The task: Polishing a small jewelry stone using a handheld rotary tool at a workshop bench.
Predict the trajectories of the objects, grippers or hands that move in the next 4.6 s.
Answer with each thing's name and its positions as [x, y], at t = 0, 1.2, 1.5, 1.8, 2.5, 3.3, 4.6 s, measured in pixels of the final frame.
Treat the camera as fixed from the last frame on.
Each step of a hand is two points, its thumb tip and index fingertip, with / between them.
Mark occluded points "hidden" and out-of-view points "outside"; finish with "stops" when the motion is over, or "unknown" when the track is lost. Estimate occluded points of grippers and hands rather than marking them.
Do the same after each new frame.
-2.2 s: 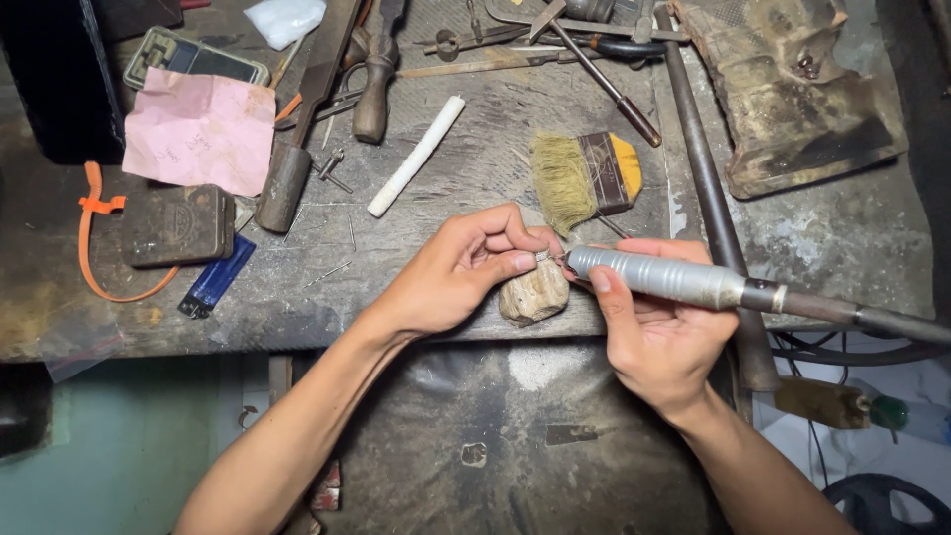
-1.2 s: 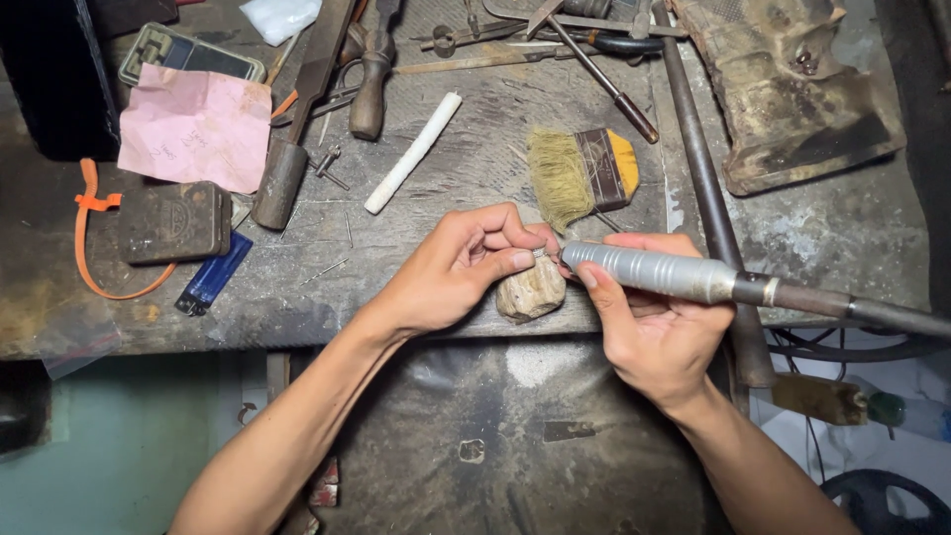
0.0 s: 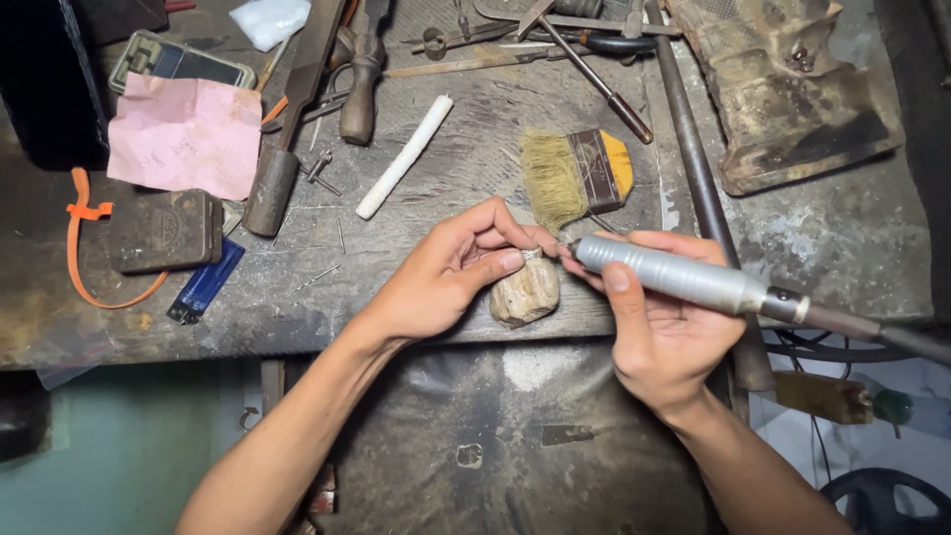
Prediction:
silver rotary tool handpiece: [669, 275] [646, 278] [645, 285] [644, 287] [635, 291] [636, 283] [636, 280]
right hand: [609, 265]/[639, 240] [595, 275]/[620, 250] [591, 277]/[619, 257] [591, 280]/[621, 258] [574, 281]/[604, 261] [572, 278]/[607, 256] [568, 276]/[597, 256]

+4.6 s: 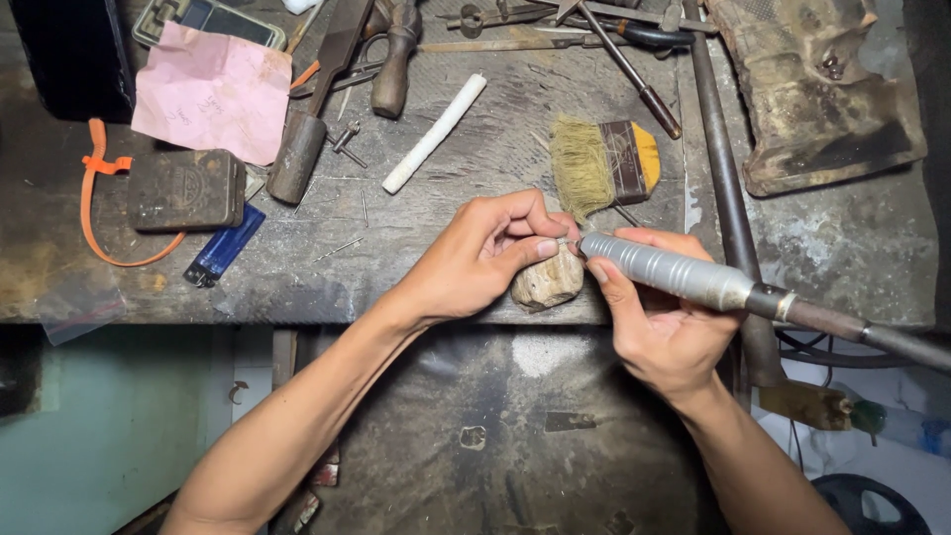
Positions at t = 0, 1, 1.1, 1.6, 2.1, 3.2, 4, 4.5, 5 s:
silver rotary tool handpiece: [664, 269] [697, 283] [701, 280] [702, 259] [703, 259] [697, 253] [704, 258] [730, 267] [730, 250]
silver ring with blue stone: [563, 242] [564, 237] [564, 237] [562, 233] [560, 230] [550, 234] [548, 232] [548, 227] [535, 216]
left hand: [556, 242]/[543, 246] [557, 241]/[551, 241] [556, 240]/[546, 242] [550, 231]/[565, 224] [556, 239]/[573, 216] [553, 247]/[566, 225] [547, 242]/[559, 224] [542, 239]/[555, 220] [535, 230]/[540, 209]
right hand: [596, 262]/[626, 244] [627, 270]/[662, 247] [630, 264]/[661, 242] [646, 249]/[668, 223] [646, 253]/[666, 225] [643, 246]/[663, 219] [646, 250]/[675, 222] [678, 254]/[693, 231] [686, 240]/[707, 230]

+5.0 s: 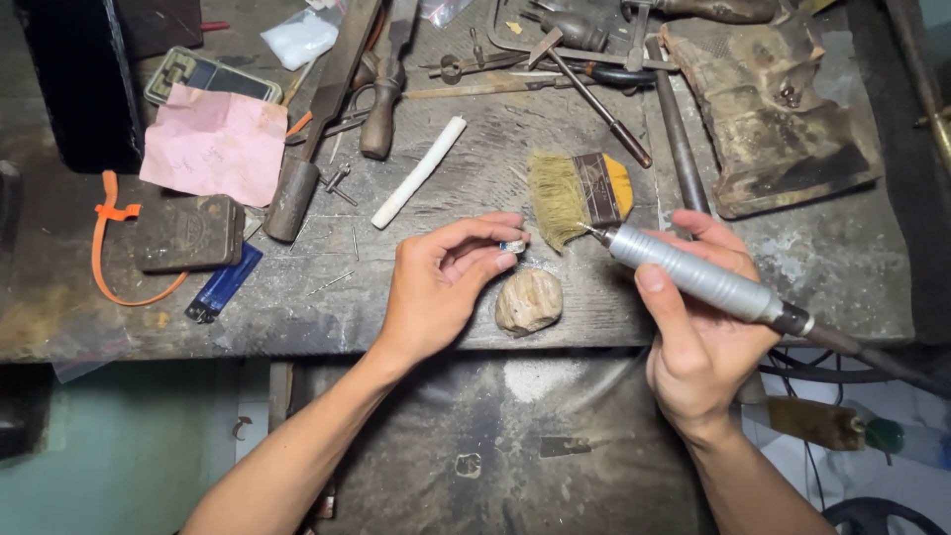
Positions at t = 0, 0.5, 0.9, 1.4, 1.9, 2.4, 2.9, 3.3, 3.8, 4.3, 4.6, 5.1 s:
silver rotary tool handpiece: [691, 273] [675, 271] [664, 276] [654, 272] [667, 272] [677, 258] [669, 267] [646, 271] [695, 263] [682, 270] [696, 270] [696, 267]
silver ring with blue stone: [513, 247] [513, 246] [513, 247] [514, 248] [513, 248] [505, 256] [501, 250] [501, 250] [501, 250] [529, 261] stops
white wax stick: [421, 172] [421, 172] [421, 172] [421, 172] [421, 172] [421, 172] [482, 199] [530, 249] [419, 167] [389, 177] stops
left hand: [514, 259]/[517, 240] [514, 260]/[517, 239] [514, 260]/[517, 239] [514, 260]/[518, 241] [514, 261]/[518, 242] [504, 269]/[516, 248] [475, 231]/[471, 211] [519, 270]/[522, 250] [472, 233]/[489, 192] [525, 271]/[534, 245] [524, 272]/[530, 252] [523, 273]/[526, 254]
right hand: [650, 265]/[669, 255] [618, 293]/[667, 248] [615, 290]/[643, 255] [593, 308]/[633, 256] [616, 294]/[645, 250] [673, 250]/[670, 230] [660, 263]/[671, 242] [631, 268]/[650, 247] [691, 258]/[704, 249] [676, 264]/[697, 254] [696, 262]/[706, 251] [702, 257]/[710, 247]

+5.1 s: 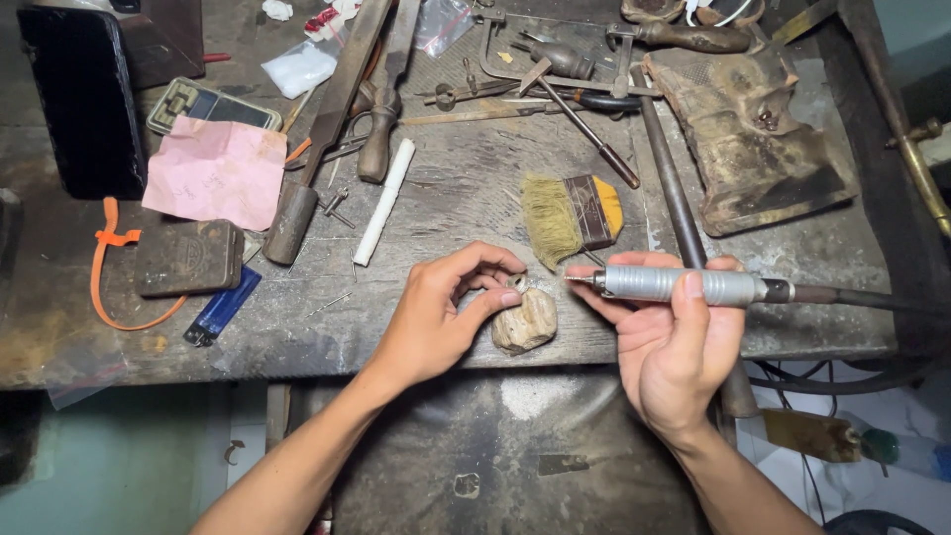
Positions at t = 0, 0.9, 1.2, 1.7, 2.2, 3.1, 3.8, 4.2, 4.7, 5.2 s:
silver rotary tool handpiece: [682, 285] [641, 305] [639, 304] [639, 305] [638, 306] [635, 309] [634, 312] [634, 313] [633, 312] [641, 313]
left hand: [516, 293]/[519, 275] [519, 293]/[516, 297] [519, 294]/[513, 298] [518, 292]/[508, 298] [519, 291]/[502, 301] [521, 294]/[507, 303] [519, 293]/[504, 302] [520, 291]/[507, 301] [519, 291]/[508, 300] [518, 288]/[514, 294]
right hand: [687, 276]/[695, 266] [600, 305]/[618, 284] [598, 302]/[616, 284] [599, 302]/[618, 284] [598, 302]/[621, 285] [589, 308]/[618, 285] [585, 310]/[616, 289] [585, 312]/[616, 290] [582, 311]/[614, 292] [597, 308]/[625, 290]

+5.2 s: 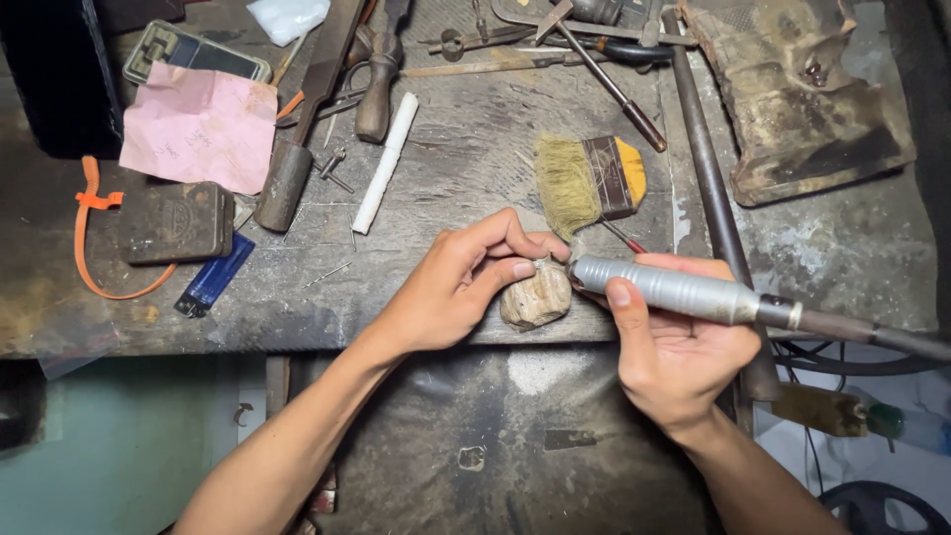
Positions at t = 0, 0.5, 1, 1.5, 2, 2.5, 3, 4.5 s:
silver rotary tool handpiece: [666, 290] [661, 285] [655, 296] [651, 296] [663, 290] [670, 288] [670, 258] [684, 255]
right hand: [617, 283]/[648, 264] [613, 283]/[645, 259] [597, 288]/[636, 270] [591, 288]/[633, 269] [612, 285]/[647, 265] [619, 281]/[654, 258] [656, 269]/[652, 236] [661, 257]/[662, 231]

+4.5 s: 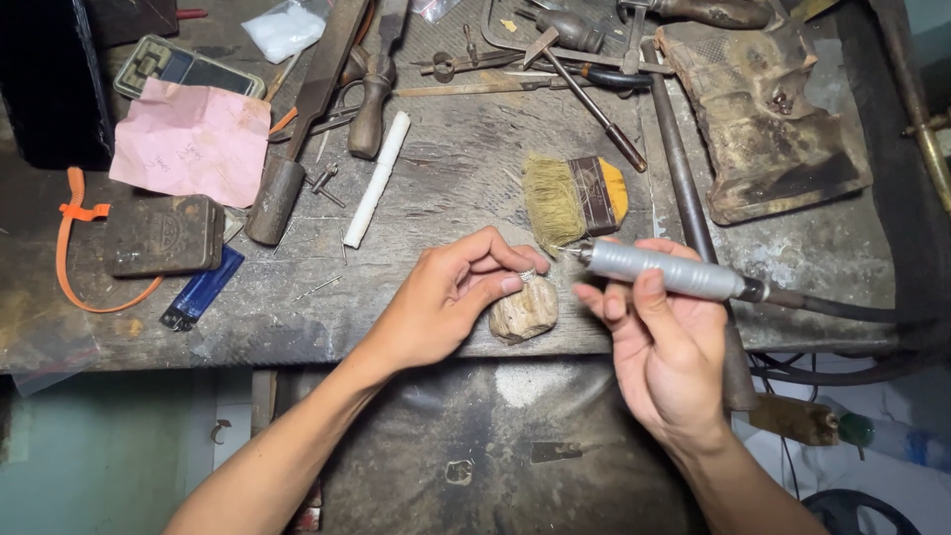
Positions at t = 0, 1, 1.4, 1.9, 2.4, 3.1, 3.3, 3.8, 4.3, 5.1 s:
silver rotary tool handpiece: [664, 272] [640, 295] [635, 300] [636, 300] [636, 297] [636, 295] [638, 295] [637, 295] stops
left hand: [516, 280]/[522, 279] [518, 282]/[507, 291] stops
right hand: [643, 274]/[643, 249] [595, 295]/[616, 273] [581, 299]/[607, 279] [577, 299]/[607, 280] [577, 296]/[602, 276] [575, 295]/[600, 275] [575, 295]/[599, 275] [572, 296]/[598, 276] [573, 293]/[598, 277] [568, 303]/[596, 276]

